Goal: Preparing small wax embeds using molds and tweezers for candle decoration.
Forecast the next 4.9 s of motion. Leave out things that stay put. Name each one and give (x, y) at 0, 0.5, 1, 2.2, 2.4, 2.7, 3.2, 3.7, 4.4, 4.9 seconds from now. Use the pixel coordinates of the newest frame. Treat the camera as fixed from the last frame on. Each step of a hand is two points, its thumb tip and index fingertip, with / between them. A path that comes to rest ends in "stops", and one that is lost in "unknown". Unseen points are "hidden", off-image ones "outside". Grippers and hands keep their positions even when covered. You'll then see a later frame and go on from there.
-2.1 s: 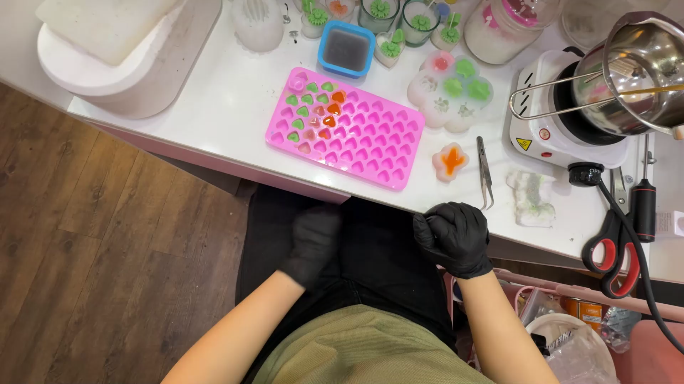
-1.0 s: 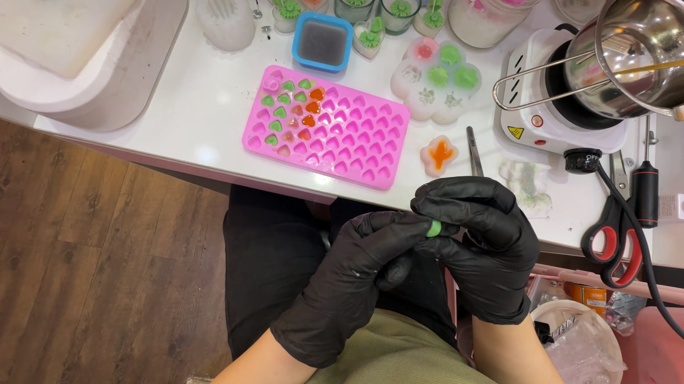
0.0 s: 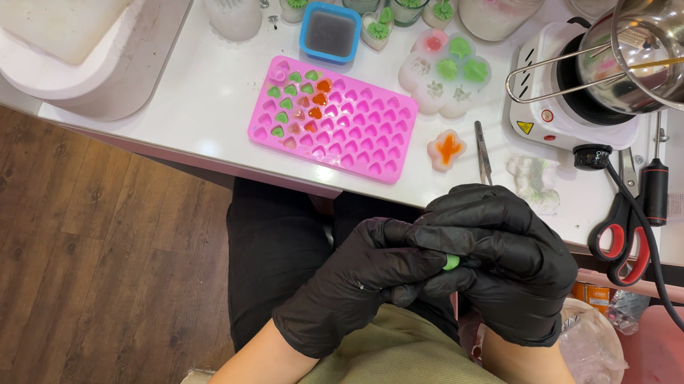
small green wax piece: (451, 261) (442, 264) (437, 265) (429, 251) (434, 257) (435, 264) (429, 255) (434, 262) hidden hidden
left hand: (435, 263)/(445, 254) (432, 262)/(443, 256) (430, 260)/(445, 254) (418, 243)/(440, 241) (425, 251)/(440, 247) (426, 260)/(434, 257) (417, 253)/(437, 239) (424, 264)/(442, 250) (418, 266)/(430, 258) (417, 274)/(431, 263)
right hand: (424, 285)/(433, 227) (417, 305)/(426, 229) (414, 289)/(429, 226) (404, 282)/(423, 217) (406, 279)/(422, 220) (410, 275)/(425, 227) (403, 288)/(421, 220) (414, 281)/(424, 234) (407, 291)/(417, 239) (412, 279)/(417, 240)

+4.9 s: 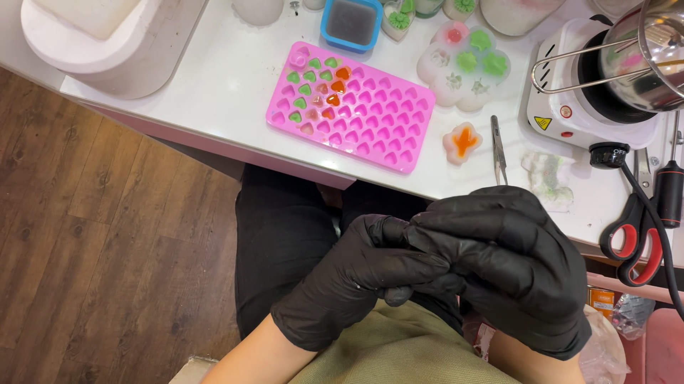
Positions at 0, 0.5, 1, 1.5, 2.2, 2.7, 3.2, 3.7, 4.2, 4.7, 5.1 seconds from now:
small green wax piece: hidden hidden hidden (449, 287) hidden hidden (431, 270) (432, 266) (428, 258) hidden hidden
left hand: (432, 265)/(446, 255) (435, 277)/(443, 269) (440, 291)/(447, 281) (442, 301)/(449, 287) (439, 290)/(443, 274) (438, 286)/(440, 274) (433, 287)/(439, 271) (435, 286)/(438, 268) (431, 276)/(435, 260) (422, 259)/(426, 242) (421, 244)/(426, 232)
right hand: (428, 269)/(437, 229) (435, 279)/(443, 242) (437, 280)/(454, 259) (444, 289)/(453, 261) (441, 285)/(462, 262) (433, 285)/(446, 245) (428, 288)/(432, 242) (428, 278)/(434, 251) (420, 271)/(426, 236) (417, 249)/(421, 222) (413, 247)/(417, 214)

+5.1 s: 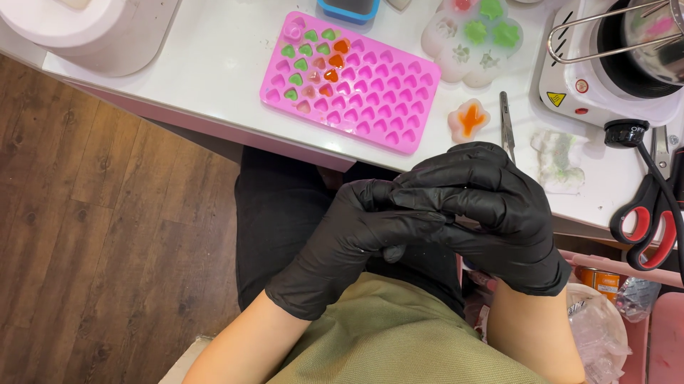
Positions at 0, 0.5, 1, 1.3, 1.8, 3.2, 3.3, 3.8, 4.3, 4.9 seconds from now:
left hand: (425, 226)/(431, 214) (418, 232)/(431, 215) (420, 241)/(433, 222) (423, 245)/(438, 223) (420, 234)/(433, 221) (422, 234)/(425, 225) (417, 234)/(424, 225) (414, 239)/(422, 235) (421, 240)/(428, 236) (423, 249)/(431, 229)
right hand: (417, 229)/(422, 193) (418, 240)/(432, 199) (415, 228)/(418, 197) (417, 230)/(418, 199) (422, 229)/(433, 202) (417, 241)/(420, 203) (419, 243)/(427, 207) (417, 248)/(419, 207) (418, 247)/(420, 211) (422, 246)/(416, 207)

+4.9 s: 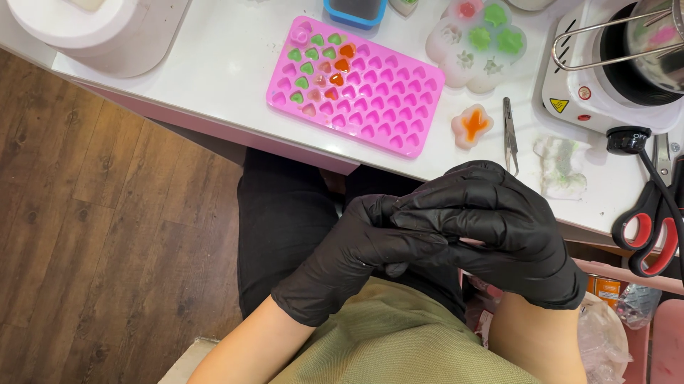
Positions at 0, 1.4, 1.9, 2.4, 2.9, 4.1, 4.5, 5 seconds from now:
left hand: (427, 249)/(436, 230) (422, 236)/(417, 203) (420, 240)/(436, 193) (419, 239)/(439, 207) (411, 236)/(429, 214) (410, 231)/(426, 202) (419, 246)/(441, 204) (415, 244)/(432, 205)
right hand: (427, 246)/(422, 207) (421, 240)/(417, 169) (421, 251)/(416, 172) (422, 254)/(412, 174) (422, 257)/(415, 177) (414, 248)/(407, 178) (419, 247)/(407, 173) (420, 246)/(408, 161)

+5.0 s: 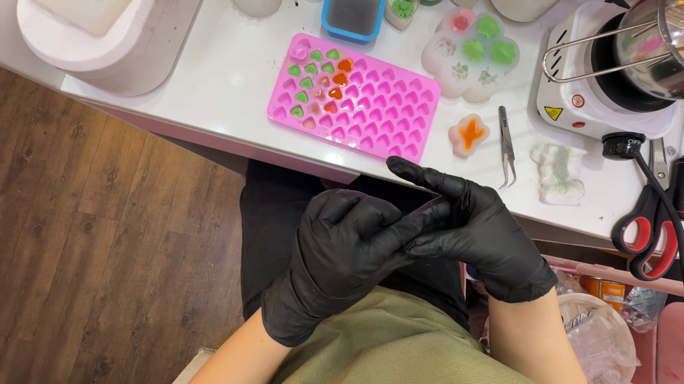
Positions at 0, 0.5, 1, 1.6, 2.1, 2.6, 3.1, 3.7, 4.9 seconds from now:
small green wax piece: (409, 239) (408, 239) (412, 228) (421, 6) outside hidden hidden outside hidden
left hand: (409, 251)/(424, 213) (419, 257)/(415, 219) (419, 242)/(422, 205) (415, 68)/(419, 17) (391, 18)/outside (387, 4)/outside outside outside outside
right hand: (414, 252)/(401, 168) (437, 221)/(408, 163) (410, 246)/(396, 169) (485, 177)/(459, 125) (424, 167)/(394, 127) (413, 163)/(383, 124) (415, 158)/(382, 122) (404, 151)/(378, 116) (411, 150)/(387, 106)

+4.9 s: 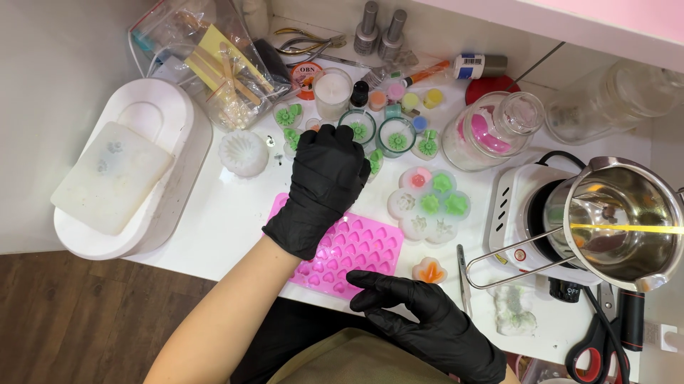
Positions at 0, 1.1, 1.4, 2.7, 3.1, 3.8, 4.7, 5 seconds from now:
small green wax piece: hidden hidden (380, 202) (368, 172) hidden hidden hidden hidden
left hand: (360, 165)/(352, 162) (358, 180)/(354, 173) (361, 204)/(372, 199) (374, 182)/(369, 156) (391, 145)/(400, 128) (378, 135)/(383, 131) (270, 222)/(272, 208) (276, 234)/(275, 230)
right hand: (369, 320)/(352, 279) (380, 260)/(380, 222) (366, 220)/(374, 175) (365, 190)/(372, 152) (361, 247)/(365, 212) (373, 267)/(368, 236) (361, 268)/(356, 241) (333, 261)/(328, 229)

